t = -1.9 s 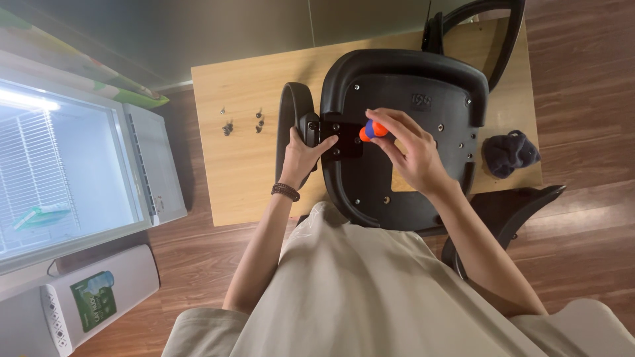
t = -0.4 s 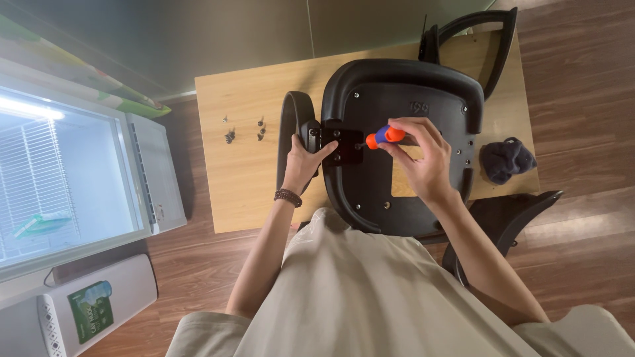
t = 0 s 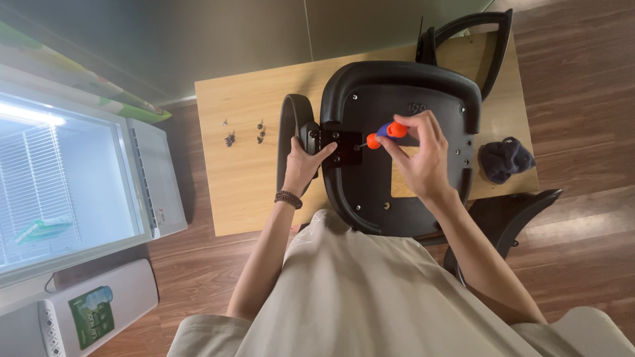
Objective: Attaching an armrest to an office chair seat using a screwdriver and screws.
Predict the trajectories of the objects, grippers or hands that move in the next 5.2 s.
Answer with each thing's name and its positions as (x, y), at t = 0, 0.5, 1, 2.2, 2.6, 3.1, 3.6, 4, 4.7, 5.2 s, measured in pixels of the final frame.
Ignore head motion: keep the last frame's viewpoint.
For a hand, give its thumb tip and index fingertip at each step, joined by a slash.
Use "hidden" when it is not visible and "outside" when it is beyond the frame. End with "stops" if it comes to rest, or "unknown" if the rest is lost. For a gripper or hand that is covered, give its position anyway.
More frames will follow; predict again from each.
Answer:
orange and blue screwdriver: (383, 135) (378, 139) (373, 147) (350, 150) (349, 144) (354, 147) (346, 152) (346, 148) (351, 138) (354, 142)
left hand: (335, 146)/(307, 143) (334, 146)/(308, 145) (330, 141)/(309, 144) (324, 137)/(308, 147) stops
right hand: (380, 138)/(396, 119) (380, 147)/(376, 120) (378, 155)/(380, 132) (352, 153)/(344, 123) (355, 151)/(346, 116) (350, 156)/(349, 132) (342, 163)/(336, 144) (347, 158)/(339, 125) (346, 151)/(339, 119) (348, 148)/(355, 124)

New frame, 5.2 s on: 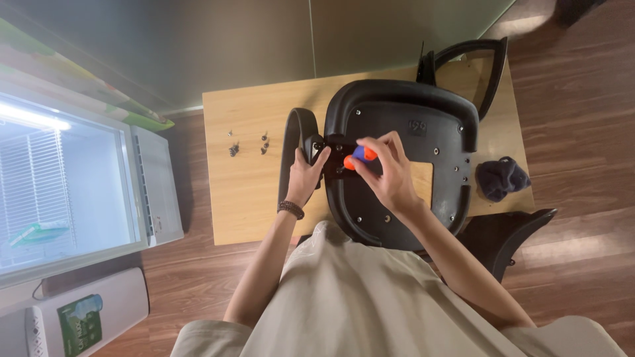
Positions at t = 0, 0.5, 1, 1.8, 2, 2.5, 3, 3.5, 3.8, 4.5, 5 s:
orange and blue screwdriver: (358, 156) (357, 155) (355, 160) (350, 158) (354, 154) (355, 161) (361, 153) (358, 155) (347, 152) (340, 153) (338, 150)
black armrest with mounting plate: (304, 152) (305, 153) (305, 153) (305, 152) (304, 152) (305, 152) (300, 160) (295, 167) stops
left hand: (329, 150)/(312, 159) (328, 151)/(312, 159) (329, 150)/(311, 159) (329, 150)/(311, 157) (328, 150)/(311, 158) (328, 152)/(312, 158) (342, 201)/(324, 198) (329, 171)/(339, 173) (325, 163)/(342, 165) (325, 165)/(339, 163) (325, 165)/(336, 162)
right hand: (353, 161)/(360, 139) (352, 162)/(356, 138) (354, 173)/(349, 146) (345, 167)/(346, 145) (344, 161)/(355, 135) (355, 169)/(355, 147) (356, 153)/(364, 138) (356, 148)/(359, 139) (348, 155)/(342, 127) (344, 163)/(331, 133) (342, 153)/(334, 129)

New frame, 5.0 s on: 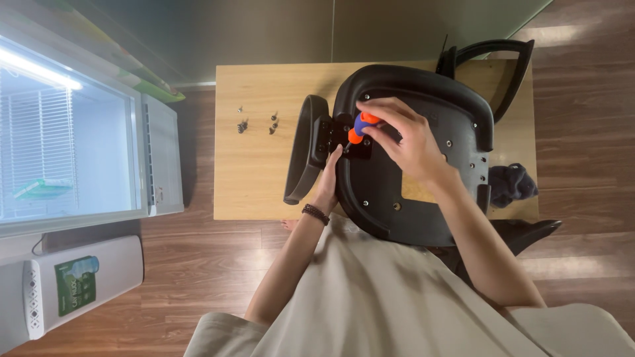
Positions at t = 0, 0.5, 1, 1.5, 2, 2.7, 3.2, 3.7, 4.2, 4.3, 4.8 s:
right hand: (365, 130)/(360, 103) (370, 129)/(361, 99) (374, 121)/(371, 89) (369, 125)/(368, 102) (366, 128)/(367, 97) (367, 125)/(376, 103) (367, 128)/(369, 101) (368, 126)/(370, 103) (364, 126)/(367, 99) (376, 119)/(379, 86) (374, 113)/(383, 75)

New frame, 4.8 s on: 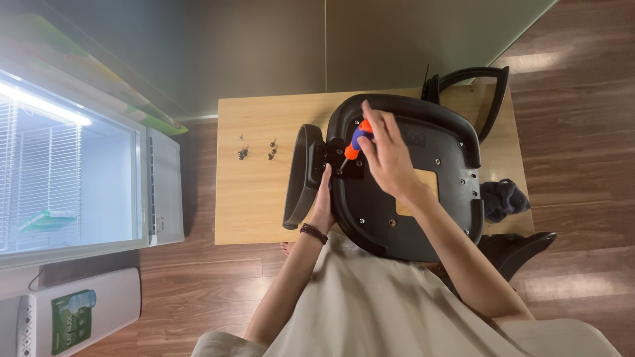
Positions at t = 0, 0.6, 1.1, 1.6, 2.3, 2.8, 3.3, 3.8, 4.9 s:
right hand: (361, 137)/(366, 104) (358, 139)/(358, 106) (367, 142)/(370, 104) (353, 151)/(352, 111) (351, 153)/(354, 132) (352, 154)/(345, 135) (356, 152)/(346, 131) (353, 156)/(342, 134) (357, 139)/(352, 106)

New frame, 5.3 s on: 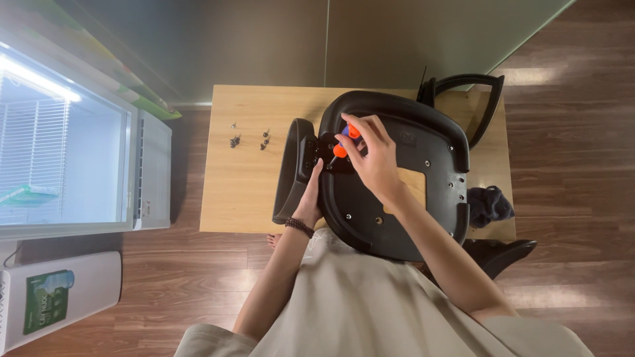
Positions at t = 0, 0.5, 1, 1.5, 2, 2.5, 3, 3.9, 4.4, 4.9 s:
orange and blue screwdriver: (345, 141) (338, 141) (352, 142) (345, 148) (378, 133) (380, 134) (380, 135) (373, 138) (379, 131) (374, 135)
right hand: (339, 137)/(344, 114) (340, 144)/(338, 119) (358, 146)/(354, 122) (351, 154)/(343, 131) (383, 134)/(382, 110) (385, 136)/(386, 113) (384, 136)/(386, 114) (376, 140)/(368, 107) (386, 132)/(395, 95) (371, 135)/(381, 110)

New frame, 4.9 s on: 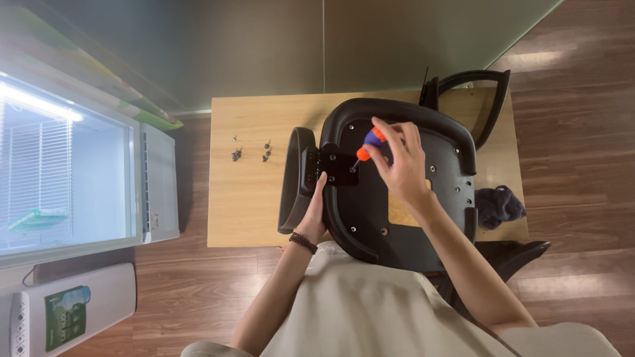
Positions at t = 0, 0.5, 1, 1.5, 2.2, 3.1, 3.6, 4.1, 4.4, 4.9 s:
right hand: (368, 144)/(376, 119) (375, 138)/(382, 117) (380, 139)/(385, 115) (374, 138)/(381, 123) (374, 138)/(381, 122) (376, 146)/(374, 117) (374, 142)/(375, 104) (373, 146)/(375, 107) (370, 140)/(376, 116) (378, 139)/(379, 117)

